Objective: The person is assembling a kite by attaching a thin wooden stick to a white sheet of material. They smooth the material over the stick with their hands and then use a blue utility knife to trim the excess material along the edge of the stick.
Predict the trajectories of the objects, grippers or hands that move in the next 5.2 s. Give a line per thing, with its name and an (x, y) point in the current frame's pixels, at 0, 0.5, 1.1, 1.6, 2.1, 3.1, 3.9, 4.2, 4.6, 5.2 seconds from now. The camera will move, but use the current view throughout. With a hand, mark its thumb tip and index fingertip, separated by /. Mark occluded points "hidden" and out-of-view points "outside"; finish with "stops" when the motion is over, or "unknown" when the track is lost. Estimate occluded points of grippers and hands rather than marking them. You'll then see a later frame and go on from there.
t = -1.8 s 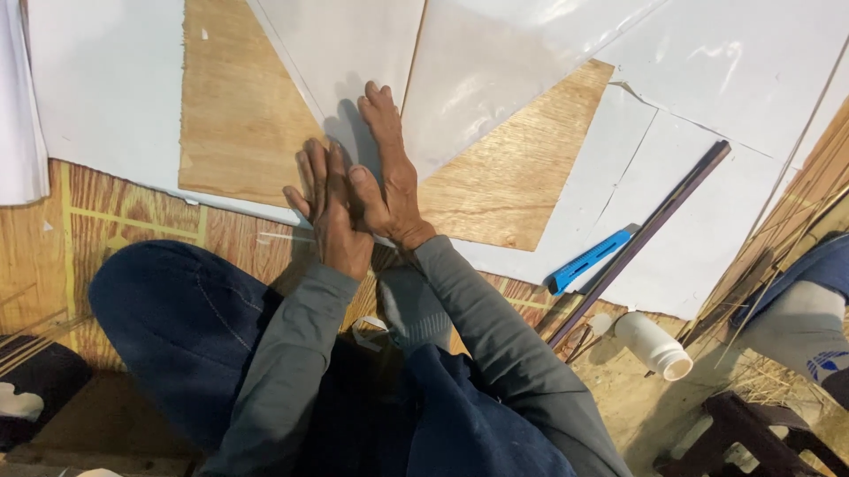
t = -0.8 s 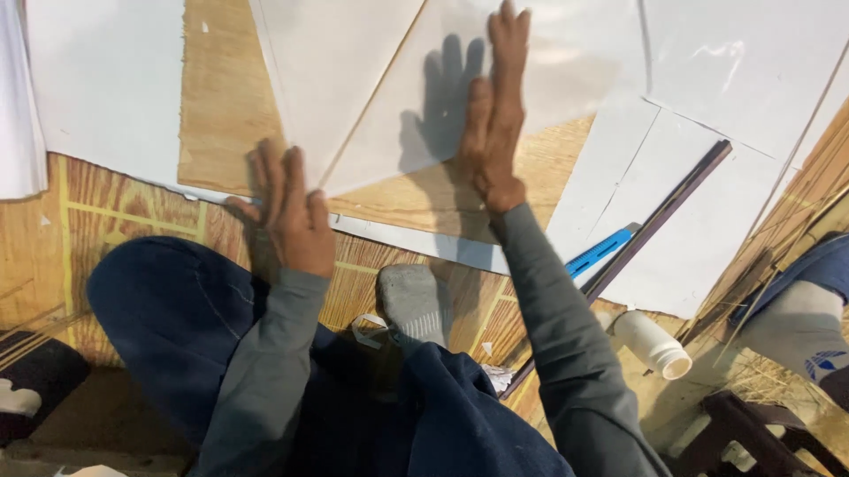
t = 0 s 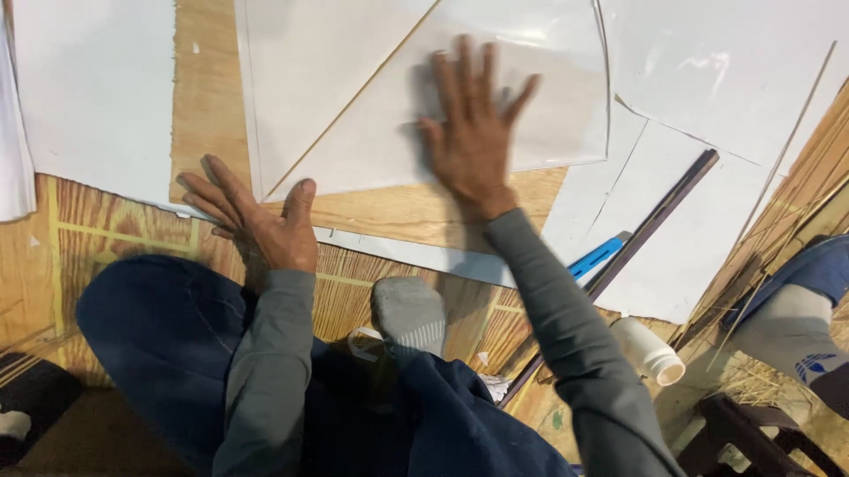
white kite with bamboo frame: (405, 69) (408, 66) (383, 66) (387, 75) stops
left hand: (308, 180)/(205, 162) (307, 182)/(209, 161) (385, 212)/(358, 186) (415, 224)/(385, 183) (445, 230)/(415, 181) (363, 240)/(308, 180) (408, 239)/(377, 182) (441, 246)/(434, 197) (442, 250)/(435, 200) (233, 200)/(208, 181)
right hand: (417, 117)/(438, 52) (582, 91)/(621, 39) (408, 135)/(428, 86) (501, 145)/(530, 97) (508, 154)/(541, 96) (508, 151)/(539, 94) (579, 162)/(607, 107) (649, 146)/(647, 101) (603, 130)/(622, 80) (573, 228)/(601, 211)

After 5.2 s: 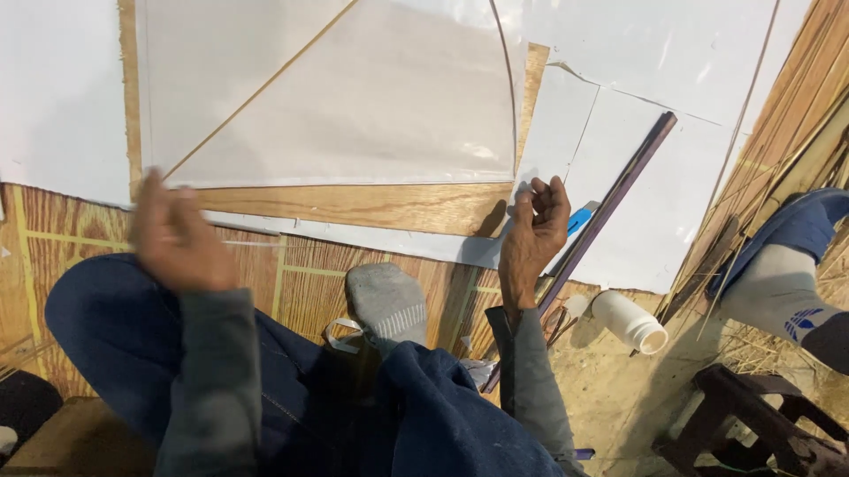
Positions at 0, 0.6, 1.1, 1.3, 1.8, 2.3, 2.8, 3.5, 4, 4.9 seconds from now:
white kite with bamboo frame: (318, 69) (322, 66) (328, 69) (337, 69) (455, 55) (476, 20) outside (262, 5) outside outside
blue utility knife: (577, 221) (577, 221) (577, 221) (577, 221) (577, 221) (577, 221) (577, 221) (582, 239) (588, 236) (516, 172)
left hand: (186, 191)/(160, 173) (150, 180)/(135, 164) (158, 196)/(134, 184) (201, 221)/(183, 204) (418, 244)/(413, 230) (352, 141)/(356, 144) (290, 131)/(286, 142) (301, 172)/(308, 178) (483, 135)/(484, 123) (495, 125)/(495, 117)
right hand: (528, 196)/(555, 178) (509, 187)/(539, 167) (532, 178)/(551, 164) (560, 150)/(577, 142) (433, 236)/(439, 221) (434, 261)/(447, 234) (462, 232)/(476, 199) (540, 243)/(586, 227) (552, 254)/(601, 238) (489, 199)/(508, 172)

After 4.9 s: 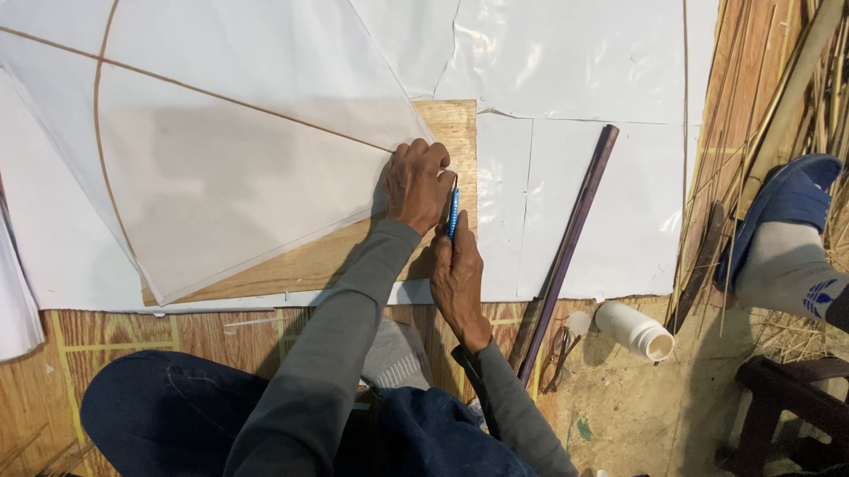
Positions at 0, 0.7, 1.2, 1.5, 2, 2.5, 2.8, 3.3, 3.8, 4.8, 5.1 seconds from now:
blue utility knife: (454, 216) (451, 246) (514, 231) (523, 191) (520, 201) stops
left hand: (446, 174)/(443, 167) (443, 171)/(442, 167) (434, 193)/(436, 162) (432, 195)/(432, 166) (433, 191)/(431, 157) (429, 194)/(428, 165) (428, 193)/(427, 167) (429, 197)/(438, 166) (428, 194)/(432, 169) (428, 197)/(428, 172) (425, 196)/(426, 175)
right hand: (448, 242)/(462, 213) (449, 273)/(464, 240) (502, 246)/(531, 215) (493, 212)/(534, 177) (454, 184)/(488, 146) (460, 184)/(489, 146) (477, 182)/(506, 147) (459, 184)/(482, 144) (488, 180)/(503, 148) (454, 179)/(478, 152) (464, 182)/(485, 155)

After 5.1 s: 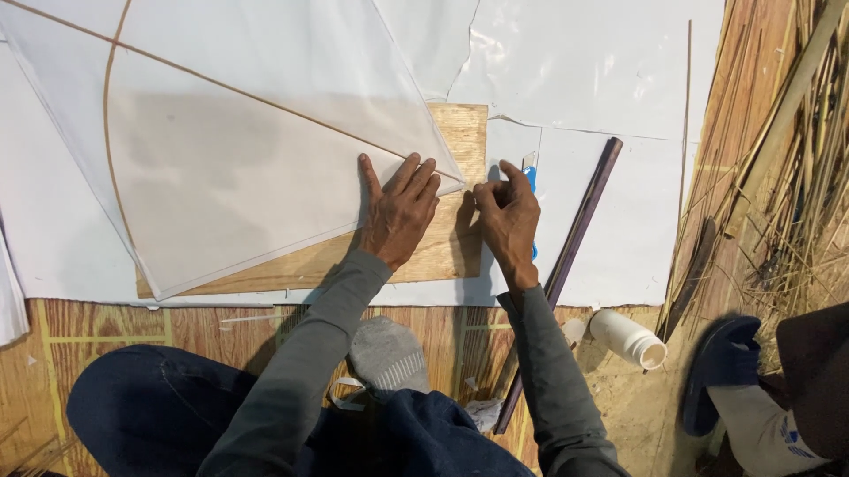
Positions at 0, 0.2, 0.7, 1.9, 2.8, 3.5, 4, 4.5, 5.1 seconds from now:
blue utility knife: (532, 205) (532, 205) (532, 205) (532, 205) (532, 205) (532, 205) (554, 204) stops
left hand: (436, 199)/(437, 179) (434, 198)/(437, 180) (430, 196)/(435, 181) (394, 201)/(402, 183) (347, 227)/(337, 226) (338, 220)/(326, 231) (339, 217)/(328, 226) (377, 195)/(365, 203) (324, 223)/(315, 233)
right hand: (476, 188)/(498, 163) (468, 196)/(490, 156) (466, 181)/(482, 150) (423, 196)/(485, 153) (456, 182)/(503, 154) (404, 195)/(476, 162) (449, 181)/(519, 158) (396, 219)/(395, 180) (391, 219)/(390, 182)

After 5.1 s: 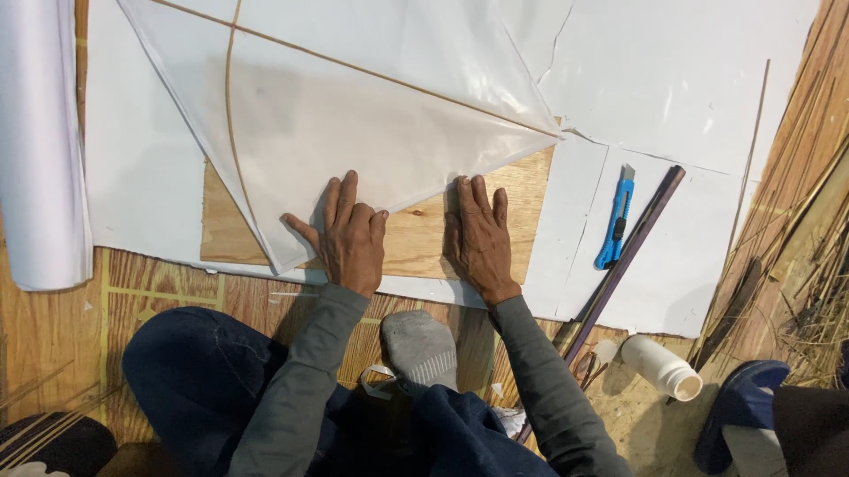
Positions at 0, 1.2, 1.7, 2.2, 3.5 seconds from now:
white kite with bamboo frame: (325, 77) (334, 58) (330, 59) (330, 59) (337, 51)
left hand: (385, 211)/(373, 220) (418, 199)/(405, 202) (378, 220)/(369, 225) (375, 218)/(363, 226) (362, 234)/(358, 230)
right hand: (451, 216)/(460, 180) (430, 220)/(439, 177) (431, 220)/(437, 179) (394, 247)/(389, 205) (409, 225)/(400, 200)

